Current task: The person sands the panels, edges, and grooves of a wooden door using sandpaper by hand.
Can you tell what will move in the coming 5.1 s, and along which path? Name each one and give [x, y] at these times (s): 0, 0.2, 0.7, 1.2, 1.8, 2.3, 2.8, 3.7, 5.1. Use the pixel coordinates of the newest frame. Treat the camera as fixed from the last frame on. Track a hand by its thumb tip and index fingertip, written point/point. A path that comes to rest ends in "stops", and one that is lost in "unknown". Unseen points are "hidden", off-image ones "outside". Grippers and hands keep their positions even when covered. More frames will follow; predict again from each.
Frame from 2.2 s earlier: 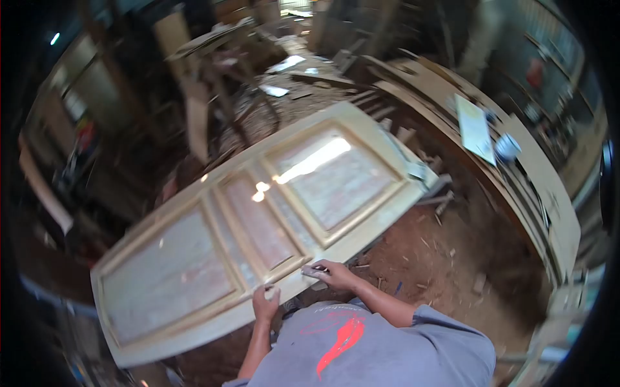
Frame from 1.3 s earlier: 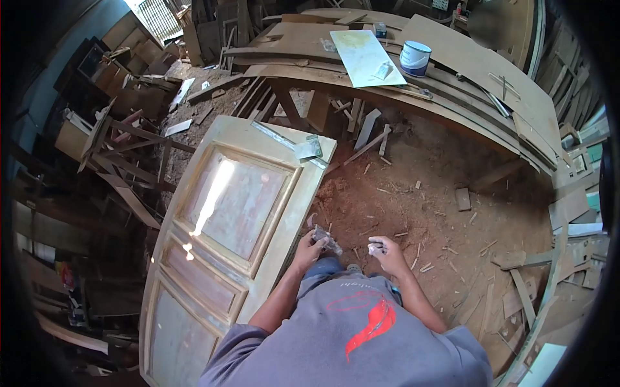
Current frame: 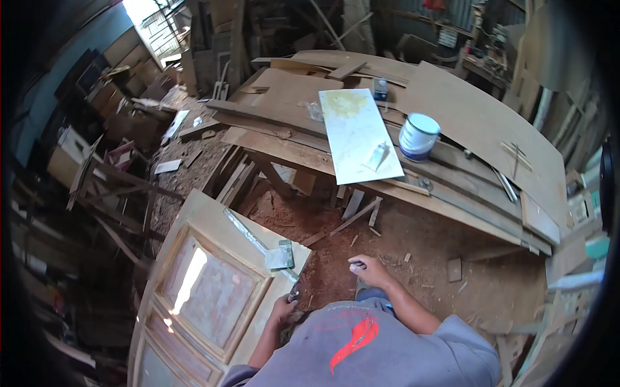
folded piece of sandpaper: [294, 293] [297, 309] [327, 379] outside outside outside outside outside outside
left hand: [296, 302]/[295, 301] [299, 311]/[295, 311] [335, 380]/[335, 383] outside outside outside outside outside outside
right hand: [350, 269]/[350, 262] [367, 249]/[365, 243] [322, 276]/[318, 273] [311, 353]/[307, 348] outside outside outside/[180, 386] outside outside

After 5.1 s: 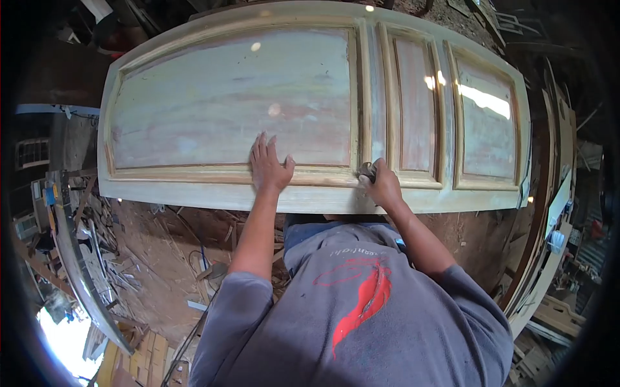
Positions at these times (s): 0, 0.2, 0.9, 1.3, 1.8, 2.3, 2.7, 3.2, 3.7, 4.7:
folded piece of sandpaper: [367, 172] [365, 169] [347, 177] [344, 179] [351, 184] [353, 187] [364, 189] [354, 186] [363, 192] [353, 184]
right hand: [362, 172]/[374, 164] [362, 171]/[372, 162] [354, 181]/[352, 180] [353, 183]/[348, 180] [354, 193]/[352, 184] [357, 200]/[349, 177] [365, 202]/[359, 179] [361, 197]/[354, 176] [368, 200]/[360, 179] [363, 197]/[354, 176]

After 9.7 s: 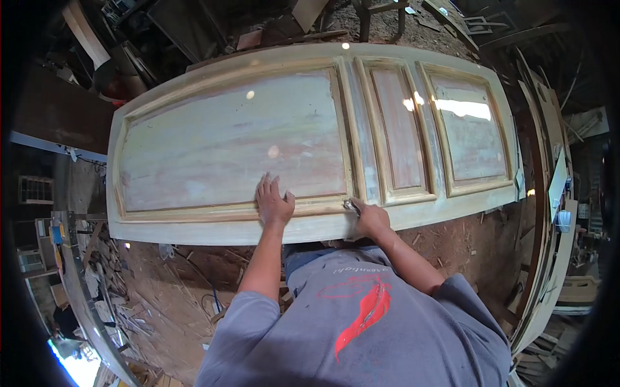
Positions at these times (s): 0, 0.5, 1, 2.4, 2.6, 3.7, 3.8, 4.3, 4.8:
folded piece of sandpaper: [352, 207] [357, 211] [354, 208] [354, 208] [353, 207] [353, 210] [351, 207] [416, 212] [403, 217]
right hand: [361, 217]/[354, 200] [367, 221]/[358, 203] [362, 217]/[355, 202] [365, 217]/[357, 202] [364, 218]/[357, 203] [361, 219]/[355, 203] [358, 219]/[353, 204] [413, 222]/[419, 200] [400, 227]/[404, 205]

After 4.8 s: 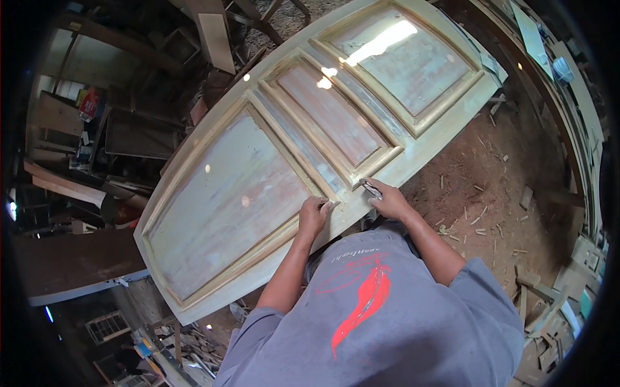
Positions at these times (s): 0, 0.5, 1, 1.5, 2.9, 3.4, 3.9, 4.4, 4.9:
folded piece of sandpaper: [372, 190] [353, 194] [364, 181] [383, 161] [378, 94] [358, 76] [340, 67] [311, 49] [308, 43]
left hand: [330, 204]/[326, 201] [330, 203]/[325, 203] [329, 205]/[325, 203] [309, 224]/[304, 221] [350, 140]/[339, 122] stops
right hand: [373, 201]/[366, 178] [357, 205]/[347, 185] [359, 188]/[360, 168] [379, 165]/[380, 156] [367, 105]/[381, 81] [347, 88]/[359, 64] [334, 78]/[342, 56] [310, 58]/[311, 39] [304, 50]/[308, 34]

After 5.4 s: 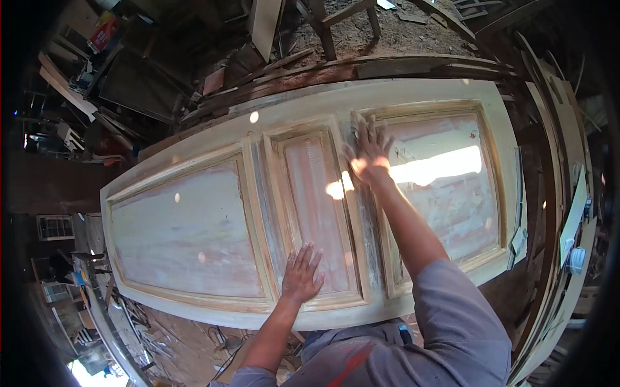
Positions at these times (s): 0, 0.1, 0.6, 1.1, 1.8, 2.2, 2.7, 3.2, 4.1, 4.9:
folded piece of sandpaper: [356, 134] [357, 134] [348, 114] [353, 136] [360, 145] [376, 236] [377, 253] [370, 216] [381, 294] [400, 312]
right hand: [343, 145]/[363, 120] [342, 147]/[363, 120] [332, 125]/[356, 98] [341, 145]/[360, 114] [347, 153]/[368, 128] [361, 249]/[387, 218] [365, 262]/[388, 234] [360, 225]/[381, 197] [380, 304]/[384, 287] [405, 316]/[403, 303]

